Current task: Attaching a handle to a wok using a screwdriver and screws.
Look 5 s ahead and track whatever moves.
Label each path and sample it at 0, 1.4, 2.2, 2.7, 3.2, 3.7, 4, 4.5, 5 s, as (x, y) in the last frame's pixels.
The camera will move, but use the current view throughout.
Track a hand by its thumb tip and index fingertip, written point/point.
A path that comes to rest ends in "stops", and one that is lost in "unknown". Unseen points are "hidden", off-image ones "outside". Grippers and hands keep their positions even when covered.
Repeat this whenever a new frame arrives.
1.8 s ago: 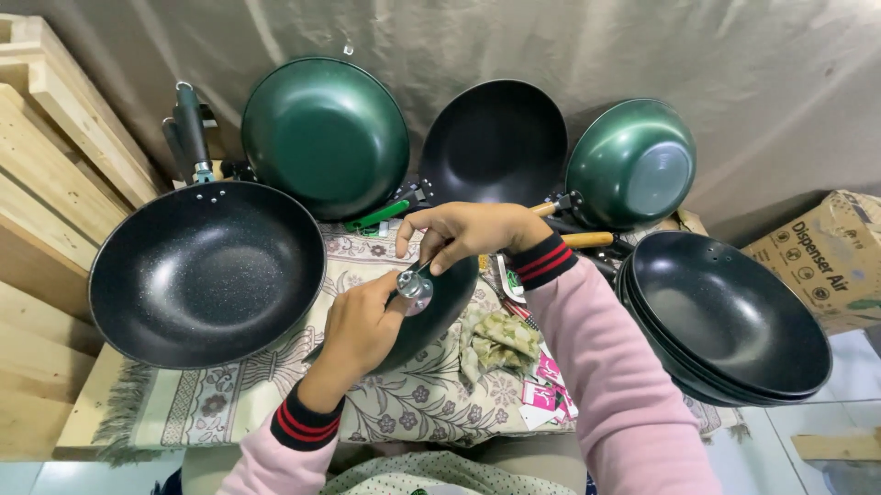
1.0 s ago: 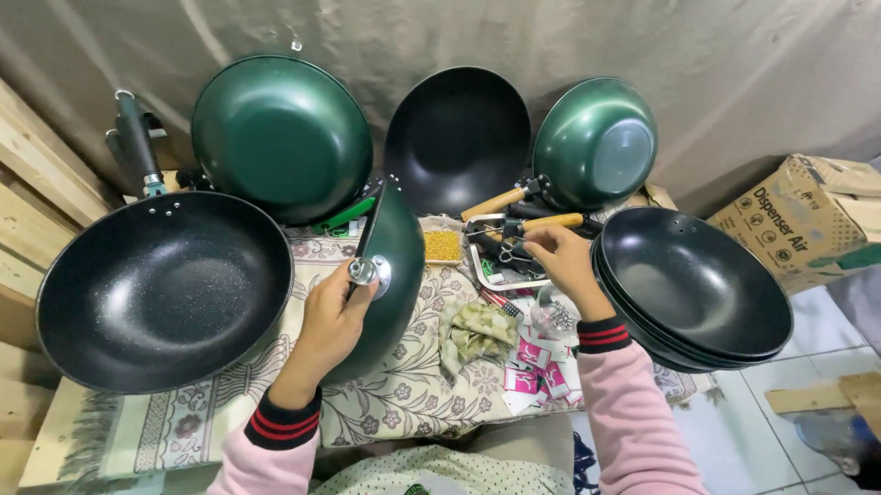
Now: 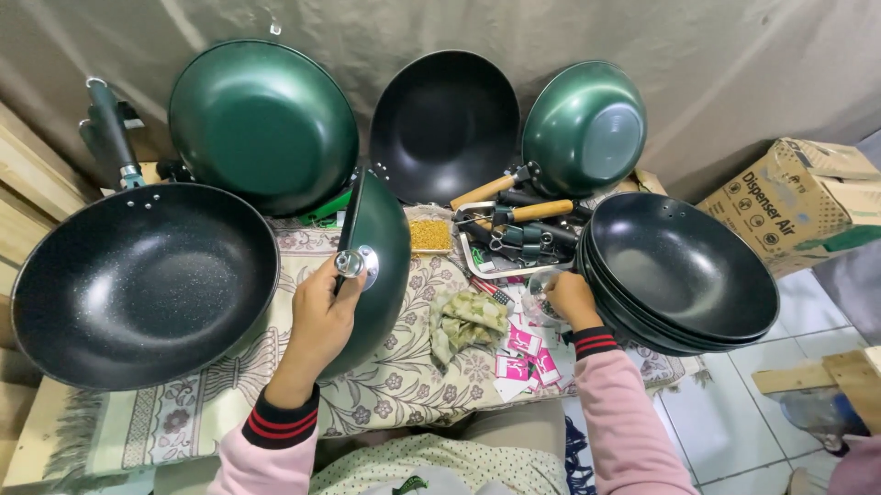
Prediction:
left hand: (360, 264)/(360, 292) (358, 276)/(369, 268) (363, 283)/(378, 272) stops
right hand: (552, 294)/(547, 293) (537, 285)/(552, 284) (371, 266)/(369, 255) (379, 267)/(374, 259) (378, 265)/(376, 261) (385, 274)/(375, 259) (382, 280)/(376, 260) (385, 273)/(379, 268) (379, 261)/(370, 259)

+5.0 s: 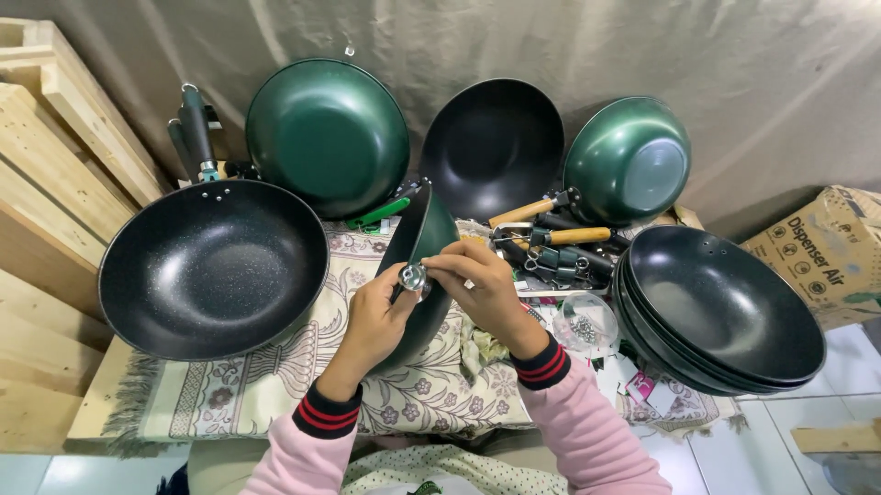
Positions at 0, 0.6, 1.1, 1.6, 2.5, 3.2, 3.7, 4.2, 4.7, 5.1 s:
green wok with black interior and metal handle bracket: (416, 279) (416, 281) (416, 281) (417, 282) (417, 285) (419, 289) (416, 295) (430, 281) (401, 268) (394, 264)
left hand: (415, 283)/(428, 276) (415, 285)/(430, 273) (414, 288)/(428, 273) (417, 284)/(427, 268) (418, 283)/(426, 281) (424, 284)/(430, 284) (422, 298)/(422, 300) (418, 276)/(417, 306) (385, 249)/(378, 288) (371, 239)/(378, 266)
right hand: (431, 263)/(424, 261) (430, 269)/(428, 264) (431, 271)/(427, 265) (426, 271)/(426, 264) (426, 274)/(423, 267) (414, 283)/(407, 250) (436, 268)/(429, 247) (466, 264)/(477, 229) (584, 297)/(581, 289) (573, 319)/(579, 319)

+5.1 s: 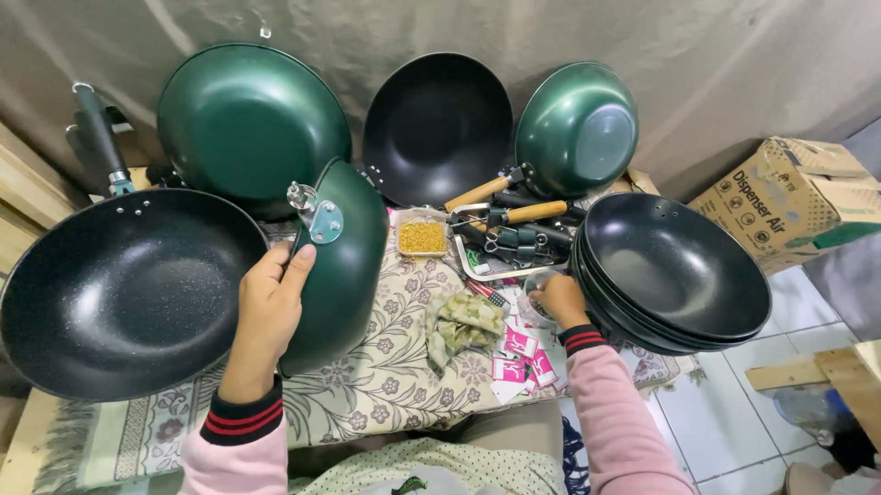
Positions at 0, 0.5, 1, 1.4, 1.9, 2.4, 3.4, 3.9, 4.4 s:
green wok with black interior and metal handle bracket: (335, 268) (337, 270) (360, 290) (361, 311) (359, 316) (363, 316) (363, 308) (360, 271) (347, 269)
left hand: (305, 245)/(318, 271) (317, 255)/(321, 287) (350, 268)/(357, 297) (374, 301)/(373, 320) (378, 304)/(370, 323) (380, 302)/(372, 321) (378, 299)/(388, 303) (354, 277)/(366, 270) (329, 265)/(341, 259)
right hand: (535, 294)/(541, 293) (532, 299)/(543, 295) (511, 255)/(512, 248) (387, 241)/(380, 228) (383, 297)/(376, 299) (388, 289)/(375, 288) (371, 238)/(351, 233) (514, 251)/(512, 243) (533, 302)/(530, 296)

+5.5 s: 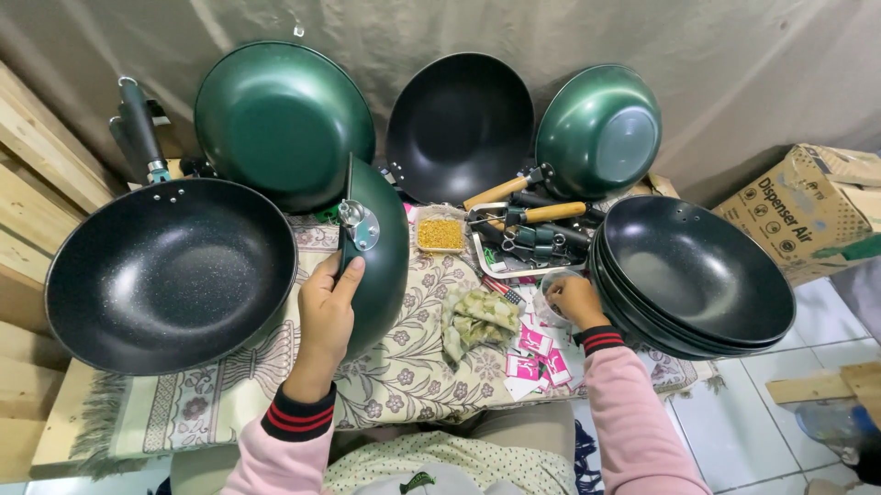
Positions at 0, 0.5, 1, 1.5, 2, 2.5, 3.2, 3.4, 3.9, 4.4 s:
left hand: (354, 253)/(365, 248) (357, 253)/(364, 245) (354, 255)/(361, 244) (359, 260)/(362, 249) (364, 265)/(372, 255) (364, 267)/(376, 259) (367, 269)/(381, 264) (368, 271)/(382, 266) (362, 265)/(375, 257) (366, 268)/(376, 257)
right hand: (552, 298)/(549, 295) (539, 298)/(539, 295) (540, 296)/(540, 295) (548, 279)/(553, 277) (386, 260)/(383, 248) (376, 256)/(371, 248) (379, 253)/(375, 247) (378, 255)/(375, 251) (394, 256)/(379, 253) (393, 256)/(380, 252)

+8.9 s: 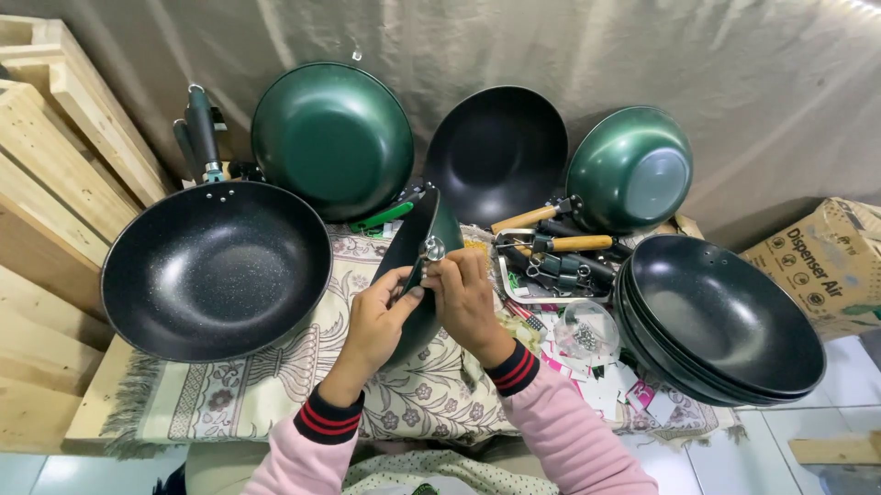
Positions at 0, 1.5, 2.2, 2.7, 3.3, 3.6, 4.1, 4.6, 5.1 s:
green wok with black interior and metal handle bracket: (417, 278) (418, 281) (403, 294) (427, 334) (412, 345) (412, 330) stops
red-handled screwdriver: (522, 313) (522, 313) (522, 313) (522, 313) (522, 313) (522, 311) (522, 308) (522, 306) (542, 318)
left hand: (417, 289)/(424, 277) (420, 281)/(420, 296) (454, 269)/(449, 272) (439, 278)/(437, 249) (382, 299)/(374, 272) (380, 287)/(371, 263) (415, 288)/(403, 265) (508, 329)/(505, 303) (389, 302)/(388, 283)
right hand: (420, 273)/(429, 272) (432, 265)/(427, 271) (412, 370)/(447, 268) (513, 302)/(492, 252) (472, 282)/(456, 257) (464, 263)/(447, 241) (515, 279)/(515, 277) (528, 316)/(530, 312) (541, 337)/(556, 337)

